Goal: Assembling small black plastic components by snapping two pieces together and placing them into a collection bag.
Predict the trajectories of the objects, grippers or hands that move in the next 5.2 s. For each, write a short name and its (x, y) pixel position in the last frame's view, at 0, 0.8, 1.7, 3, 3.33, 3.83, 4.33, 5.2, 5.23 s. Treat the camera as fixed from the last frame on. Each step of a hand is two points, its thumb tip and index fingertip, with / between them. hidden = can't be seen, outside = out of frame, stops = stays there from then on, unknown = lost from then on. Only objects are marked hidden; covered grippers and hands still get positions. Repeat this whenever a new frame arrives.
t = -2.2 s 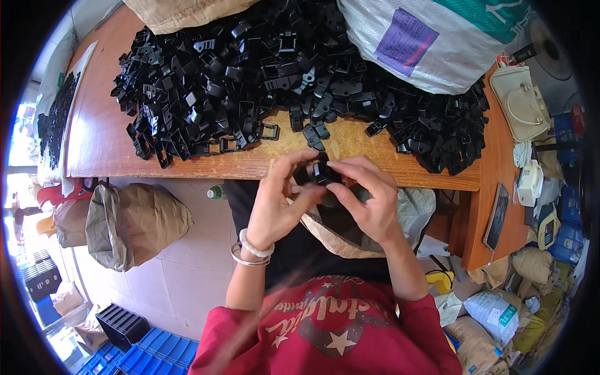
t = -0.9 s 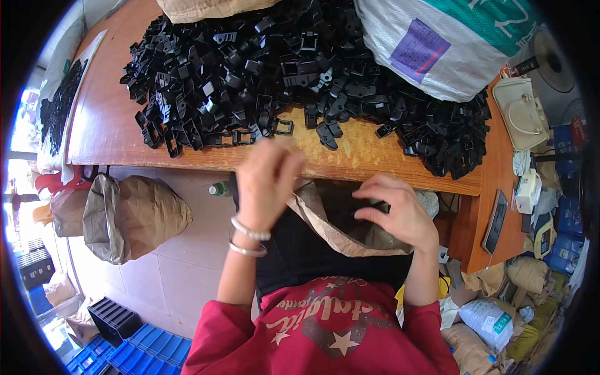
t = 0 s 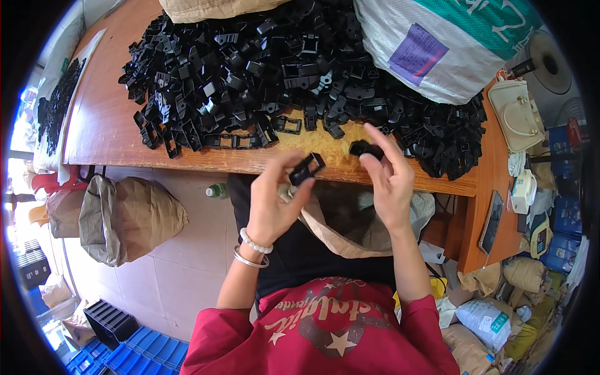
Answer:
black plastic buckle frame: (289, 125) (289, 125) (316, 150) hidden hidden hidden hidden hidden hidden
black plastic buckle frame: (307, 169) (333, 186) hidden hidden hidden hidden hidden hidden hidden
black plastic buckle lever: (366, 150) (346, 183) hidden hidden hidden hidden hidden hidden hidden
black plastic buckle frame: hidden hidden hidden (269, 126) (306, 155) (326, 174) (335, 187) hidden hidden
black plastic buckle lever: hidden hidden (303, 124) (303, 124) (338, 139) (339, 173) (346, 186) hidden hidden
black plastic buckle frame: hidden hidden hidden hidden (248, 144) (248, 144) (248, 144) (332, 170) (332, 170)
left hand: (309, 184)/(299, 155) (334, 196)/(334, 167) (316, 165)/(311, 155) (273, 148)/(273, 135) (305, 173)/(313, 155) (333, 192)/(330, 166) (335, 198)/(334, 172) (327, 181)/(326, 157) (327, 182)/(327, 158)
right hand: (359, 156)/(364, 141) (343, 192)/(347, 167) (348, 156)/(358, 154) (309, 139)/(318, 129) (339, 154)/(347, 143) (345, 183)/(347, 172) (352, 196)/(351, 176) (341, 174)/(358, 162) (342, 176)/(356, 164)

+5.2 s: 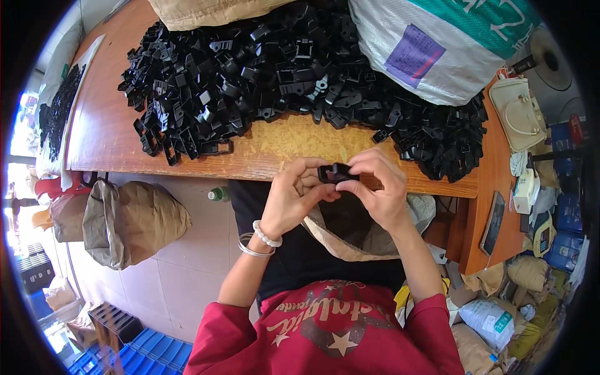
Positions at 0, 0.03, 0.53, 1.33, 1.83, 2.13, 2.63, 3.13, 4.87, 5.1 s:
black plastic buckle frame: hidden hidden hidden hidden hidden hidden hidden hidden (310, 189) (333, 183)
left hand: (326, 186)/(324, 161) (326, 187)/(326, 162) (333, 190)/(332, 168) (233, 142)/(201, 94) (262, 141)/(231, 98) (266, 149)/(229, 109) (338, 181)/(322, 129) (335, 178)/(317, 132) (321, 192)/(308, 176) (344, 192)/(326, 182)
right hand: (339, 179)/(356, 166) (340, 181)/(354, 169) (346, 190)/(347, 178) (289, 194)/(278, 179) (280, 182)/(272, 168) (337, 112)/(344, 93) (324, 131)/(328, 118) (333, 150)/(339, 125) (343, 169)/(351, 155) (354, 188)/(365, 179)

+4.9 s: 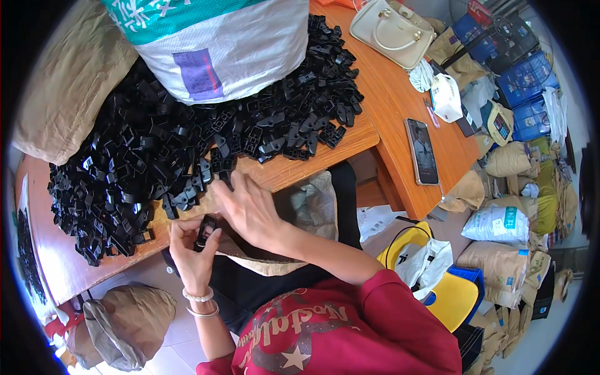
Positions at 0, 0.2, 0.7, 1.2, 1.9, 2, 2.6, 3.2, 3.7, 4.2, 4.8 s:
black plastic buckle frame: (205, 233) (217, 220) (229, 224) (230, 231) hidden hidden hidden hidden hidden hidden hidden
black plastic buckle lever: hidden (224, 205) (225, 214) (238, 224) hidden hidden hidden hidden hidden hidden hidden
black plastic buckle frame: (142, 236) (142, 236) (142, 236) (142, 236) (159, 238) (164, 244) (191, 248) hidden hidden hidden hidden
black plastic buckle lever: hidden hidden hidden hidden (198, 191) (198, 193) (209, 236) hidden hidden hidden hidden
black plastic buckle frame: hidden hidden hidden hidden hidden hidden hidden hidden (179, 183) (199, 227) (210, 227)
black plastic buckle lever: hidden hidden hidden hidden hidden hidden hidden hidden (230, 168) (223, 179) (220, 191)
left hand: (217, 231)/(197, 225) (231, 222)/(209, 222) (238, 237)/(223, 212) (237, 242)/(225, 217) (169, 248)/(161, 240) (175, 246)/(166, 240) (213, 248)/(203, 227) (198, 179)/(189, 178) (191, 189)/(186, 202) (211, 232)/(199, 214) (218, 232)/(210, 222)
right hand: (222, 202)/(220, 186) (231, 216)/(234, 203) (238, 223)/(233, 207) (242, 231)/(230, 211) (208, 194)/(196, 181) (207, 194)/(198, 184) (217, 244)/(206, 238) (225, 182)/(220, 176) (233, 185)/(229, 168) (239, 189)/(222, 179) (232, 193)/(220, 184)

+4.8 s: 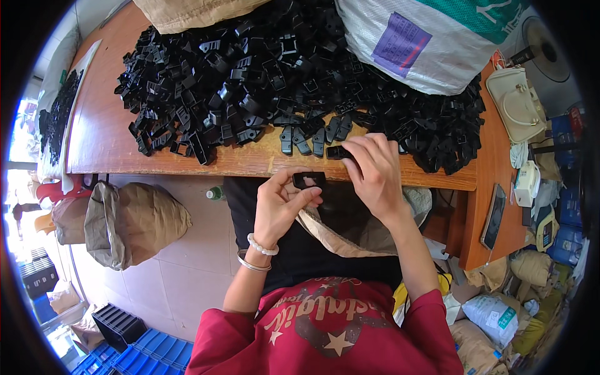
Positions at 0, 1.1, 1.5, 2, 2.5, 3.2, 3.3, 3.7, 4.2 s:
black plastic buckle frame: (309, 180) (328, 188) hidden hidden hidden hidden hidden hidden hidden
black plastic buckle lever: (339, 153) (341, 184) hidden hidden hidden hidden hidden hidden hidden
black plastic buckle frame: hidden hidden hidden (292, 123) (305, 171) (319, 186) (324, 181) hidden hidden
black plastic buckle lever: hidden hidden hidden hidden (359, 126) (334, 181) (336, 179) hidden hidden
left hand: (316, 190)/(311, 175) (328, 200)/(334, 173) (289, 128)/(296, 113) (298, 135)/(293, 117) (307, 185)/(303, 161) (320, 197)/(324, 169) (326, 189)/(327, 159) (318, 106)/(319, 95) (315, 165)/(304, 156)
right hand: (348, 160)/(347, 147) (341, 195)/(341, 169) (356, 177)/(355, 167) (340, 150)/(339, 127) (355, 137)/(360, 125) (334, 190)/(332, 163) (341, 190)/(340, 167) (330, 157)/(335, 135) (334, 140)/(331, 121)

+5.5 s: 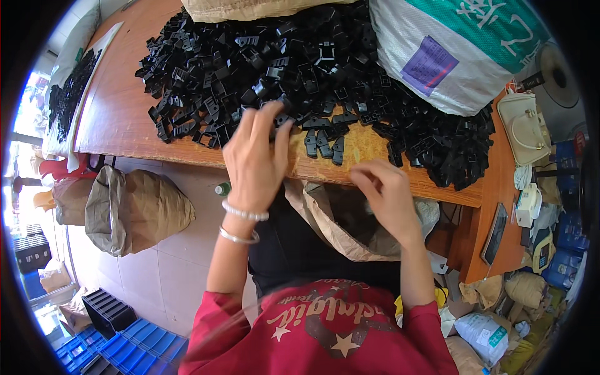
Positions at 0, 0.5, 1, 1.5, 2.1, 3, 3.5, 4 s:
black plastic buckle frame: hidden (283, 95) (345, 149) (344, 172) (339, 192) hidden hidden hidden
black plastic buckle lever: (338, 150) (346, 149) (363, 146) (355, 171) (352, 188) hidden hidden hidden
black plastic buckle frame: hidden hidden hidden hidden hidden (306, 177) (314, 186) hidden
black plastic buckle lever: hidden hidden hidden (333, 129) (333, 129) (333, 161) (327, 181) hidden
left hand: (292, 125)/(279, 110) (295, 105)/(282, 103) (338, 164)/(340, 143) (346, 190)/(346, 160) (342, 202)/(341, 179) (309, 190)/(302, 163) (323, 200)/(318, 170) (235, 151)/(228, 153)
right hand: (351, 181)/(356, 173) (346, 155)/(356, 155) (365, 161)/(374, 147) (367, 180)/(366, 167) (356, 194)/(351, 174) (341, 171)/(340, 152) (332, 195)/(328, 166) (347, 185)/(348, 180)

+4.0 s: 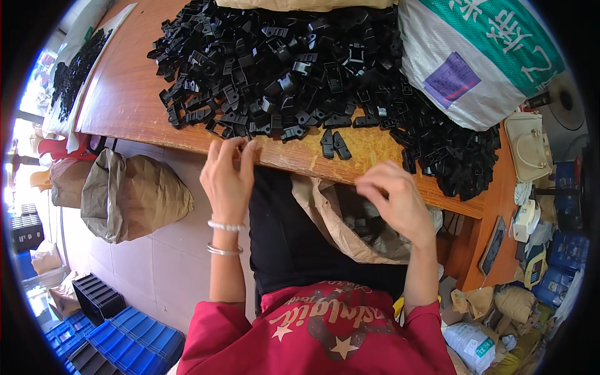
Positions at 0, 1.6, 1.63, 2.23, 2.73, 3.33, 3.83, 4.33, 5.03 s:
black plastic buckle frame: (240, 147) (337, 185) (337, 186) (349, 193) hidden hidden hidden hidden hidden
black plastic buckle lever: (341, 145) (346, 186) (346, 187) (358, 191) hidden hidden hidden hidden hidden
black plastic buckle frame: hidden (216, 132) (216, 132) (216, 132) (223, 134) (345, 176) (365, 189) hidden hidden
black plastic buckle lever: (327, 143) (327, 143) (327, 143) (327, 143) (328, 142) (367, 176) (375, 190) hidden hidden
black plastic buckle frame: hidden hidden hidden hidden hidden hidden hidden (277, 116) (338, 165)
black plastic buckle lever: hidden (409, 162) (409, 162) (409, 162) (409, 162) (409, 162) (409, 162) (409, 162) (380, 157)
left hand: (251, 143)/(243, 145) (340, 199)/(339, 189) (340, 199)/(338, 191) (347, 203)/(351, 176) (212, 146)/(215, 131) (339, 193)/(336, 163) (352, 201)/(354, 176) (288, 142)/(285, 125) (337, 176)/(338, 155)
right hand: (361, 188)/(362, 183) (353, 196)/(357, 184) (353, 196)/(357, 184) (359, 199)/(359, 179) (331, 161)/(343, 157) (360, 190)/(372, 182) (368, 202)/(376, 183) (402, 188)/(406, 185) (382, 170)/(385, 152)

